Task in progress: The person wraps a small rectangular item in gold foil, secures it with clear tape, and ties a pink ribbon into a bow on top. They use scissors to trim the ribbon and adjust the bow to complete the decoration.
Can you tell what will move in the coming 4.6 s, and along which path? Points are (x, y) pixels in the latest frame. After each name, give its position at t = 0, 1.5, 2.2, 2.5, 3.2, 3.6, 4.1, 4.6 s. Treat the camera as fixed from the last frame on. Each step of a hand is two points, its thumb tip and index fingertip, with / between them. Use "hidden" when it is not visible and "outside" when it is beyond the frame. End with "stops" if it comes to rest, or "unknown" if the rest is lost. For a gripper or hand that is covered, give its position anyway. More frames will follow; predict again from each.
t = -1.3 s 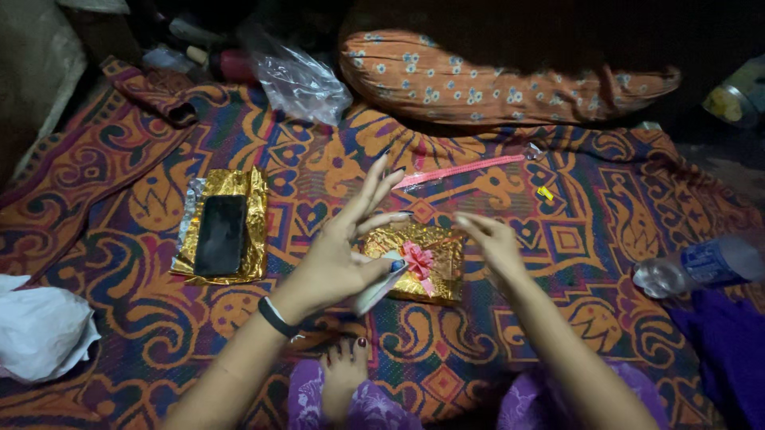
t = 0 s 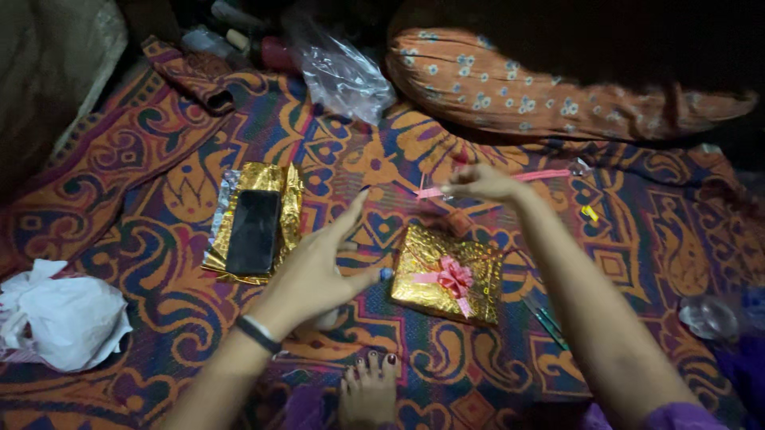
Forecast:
left hand: (380, 276)/(362, 185) (377, 314)/(388, 274) (373, 287)/(372, 284) (383, 283)/(370, 279) (366, 283)/(362, 279) (372, 298)/(363, 293) (369, 278)/(366, 280) (370, 289)/(362, 288)
right hand: (445, 199)/(442, 185) (364, 269)/(352, 208) (416, 313)/(411, 276) (434, 312)/(421, 286) (412, 276)/(410, 274) (418, 266)/(423, 252) (420, 289)/(420, 269) (416, 302)/(424, 277)

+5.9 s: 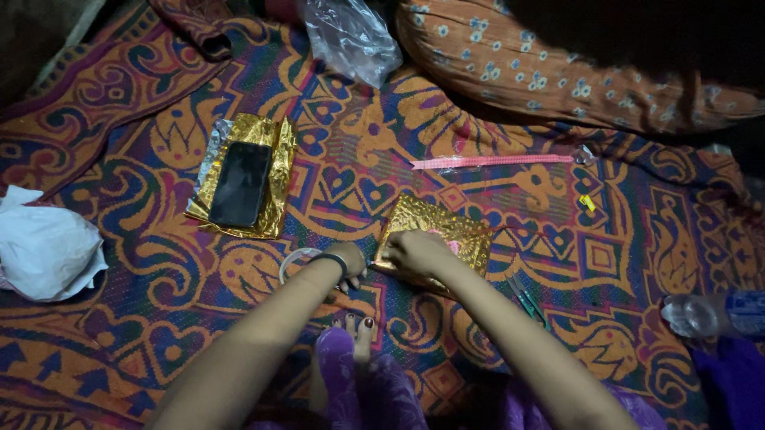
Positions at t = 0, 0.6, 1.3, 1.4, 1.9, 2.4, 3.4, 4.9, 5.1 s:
gold foil-wrapped gift with pink bow: (434, 244) (435, 245) (434, 243) (435, 242) (432, 244) (435, 244) (439, 242) (458, 250) (458, 250)
roll of clear tape: (304, 270) (304, 270) (303, 271) (304, 270) (299, 270) (307, 262) (340, 232) (461, 237) (465, 239)
left hand: (361, 262)/(365, 275) (362, 261)/(362, 274) (358, 265)/(356, 278) (358, 265)/(354, 276) (356, 268)/(352, 277) (359, 244)/(355, 255) (379, 184)/(380, 183) (472, 212)/(494, 118) (484, 209)/(518, 116)
right hand: (386, 254)/(390, 251) (387, 254)/(394, 247) (370, 269)/(405, 242) (372, 264)/(412, 244) (382, 290)/(386, 246) (390, 296)/(377, 262) (391, 284)/(396, 238) (449, 251)/(449, 233) (463, 252)/(505, 205)

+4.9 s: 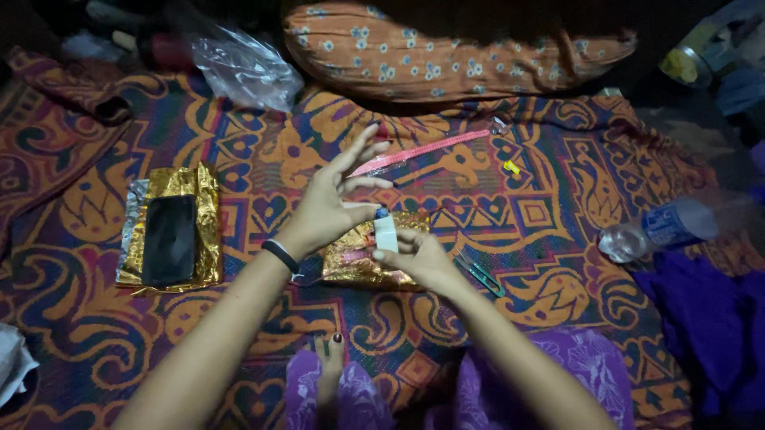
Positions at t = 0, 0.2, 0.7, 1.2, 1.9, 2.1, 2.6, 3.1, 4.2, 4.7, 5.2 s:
roll of clear tape: (382, 238) (384, 238) (394, 253) (398, 247) (403, 252) (386, 252) (385, 278) (380, 274) (399, 286) stops
green thread snips: (480, 276) (480, 276) (480, 276) hidden hidden hidden hidden (473, 263) (488, 248) (479, 249) (488, 233)
left hand: (378, 213)/(371, 124) (387, 207)/(389, 118) (394, 205)/(428, 146) (405, 212)/(434, 142) (378, 180)/(340, 96) (386, 210)/(399, 182) (395, 204)/(404, 200) (394, 196)/(401, 197) (422, 244)/(438, 212) (425, 233)/(441, 221) (421, 223)/(433, 224)
right hand: (380, 253)/(379, 236) (390, 251)/(420, 197) (386, 246)/(390, 219) (416, 227)/(417, 216) (405, 234)/(403, 225) (410, 226)/(405, 211) (413, 223)/(421, 180) (473, 273)/(486, 255) (456, 229)/(478, 246) (452, 226)/(472, 246) (467, 207)/(475, 230)

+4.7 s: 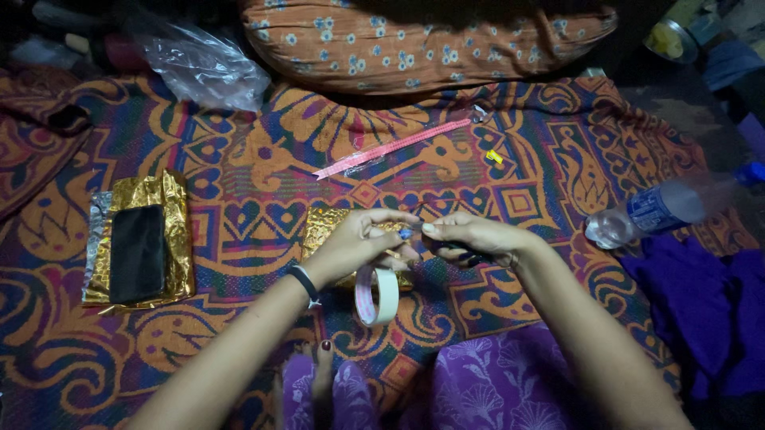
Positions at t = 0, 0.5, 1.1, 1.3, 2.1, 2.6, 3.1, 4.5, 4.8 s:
roll of clear tape: (377, 294) (375, 292) (375, 287) (377, 290) (378, 287) (367, 284) (357, 277) (304, 215) (296, 204)
green thread snips: (457, 250) (465, 233) (460, 251) (458, 250) (453, 252) (466, 252) hidden hidden hidden
left hand: (399, 236)/(416, 221) (395, 225)/(408, 225) (395, 211)/(405, 210) (397, 212)/(408, 216) (403, 219)/(406, 217) (385, 211)/(390, 204) (385, 217)/(390, 202) (323, 181)/(327, 164) (326, 173)/(327, 164)
right hand: (426, 227)/(449, 247) (442, 206)/(451, 230) (428, 225)/(439, 250) (424, 224)/(439, 249) (419, 230)/(433, 252) (445, 236)/(460, 240) (426, 205)/(412, 213) (409, 208)/(446, 184) (405, 202)/(440, 192)

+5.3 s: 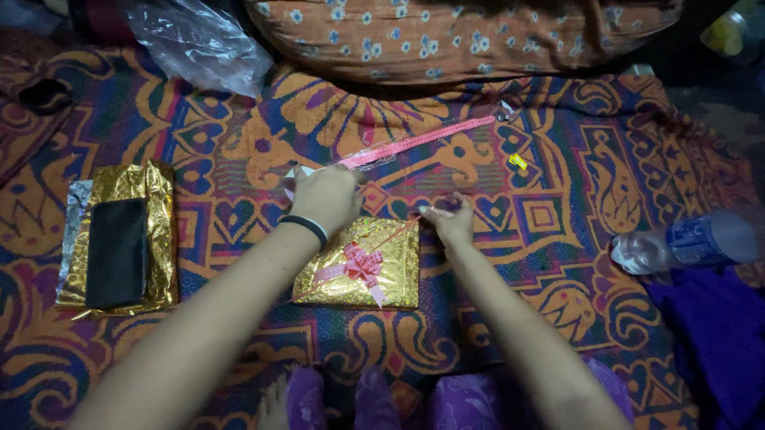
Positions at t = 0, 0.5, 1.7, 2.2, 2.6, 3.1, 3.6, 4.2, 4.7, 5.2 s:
roll of clear tape: (301, 185) (308, 190) (333, 183) (337, 179) (336, 180) (336, 179) (340, 181) (337, 181) (328, 170) (409, 173)
left hand: (356, 196)/(361, 180) (361, 216)/(360, 200) (376, 216)/(373, 206) (385, 242)/(384, 202) (386, 242)/(383, 201) (387, 242)/(383, 200) (386, 233)/(385, 200) (386, 243)/(382, 201) (385, 205)/(373, 173) (410, 143)/(414, 81)
right hand: (422, 211)/(452, 194) (420, 215)/(451, 191) (422, 208)/(432, 180) (458, 191)/(459, 186) (407, 219)/(413, 219) (408, 224)/(416, 225) (411, 221)/(417, 214) (407, 223)/(453, 211) (438, 214)/(462, 220) (396, 193)/(415, 164)

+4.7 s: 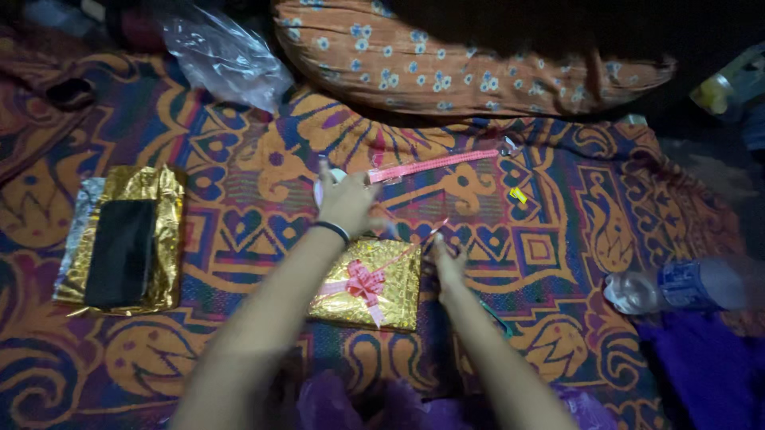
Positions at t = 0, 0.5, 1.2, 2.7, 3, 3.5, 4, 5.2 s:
gold foil-wrapped gift with pink bow: (363, 283) (363, 283) (363, 283) (355, 272) (362, 265) (392, 246) (362, 269) (338, 287)
roll of clear tape: (331, 189) (413, 198) (387, 251) (484, 271) stops
left hand: (384, 228)/(374, 195) (419, 172)/(427, 115) (368, 218)/(320, 187) (329, 247)/(313, 248) (338, 245)/(327, 234) (346, 265)/(356, 231) (311, 293)/(344, 270) (255, 264)/(240, 258)
right hand: (433, 240)/(455, 247) (398, 218)/(418, 191) (400, 273)/(389, 278) (411, 278)/(411, 272) (409, 278)/(414, 265) (428, 255)/(430, 237) (412, 278)/(416, 246) (374, 283)/(372, 276)

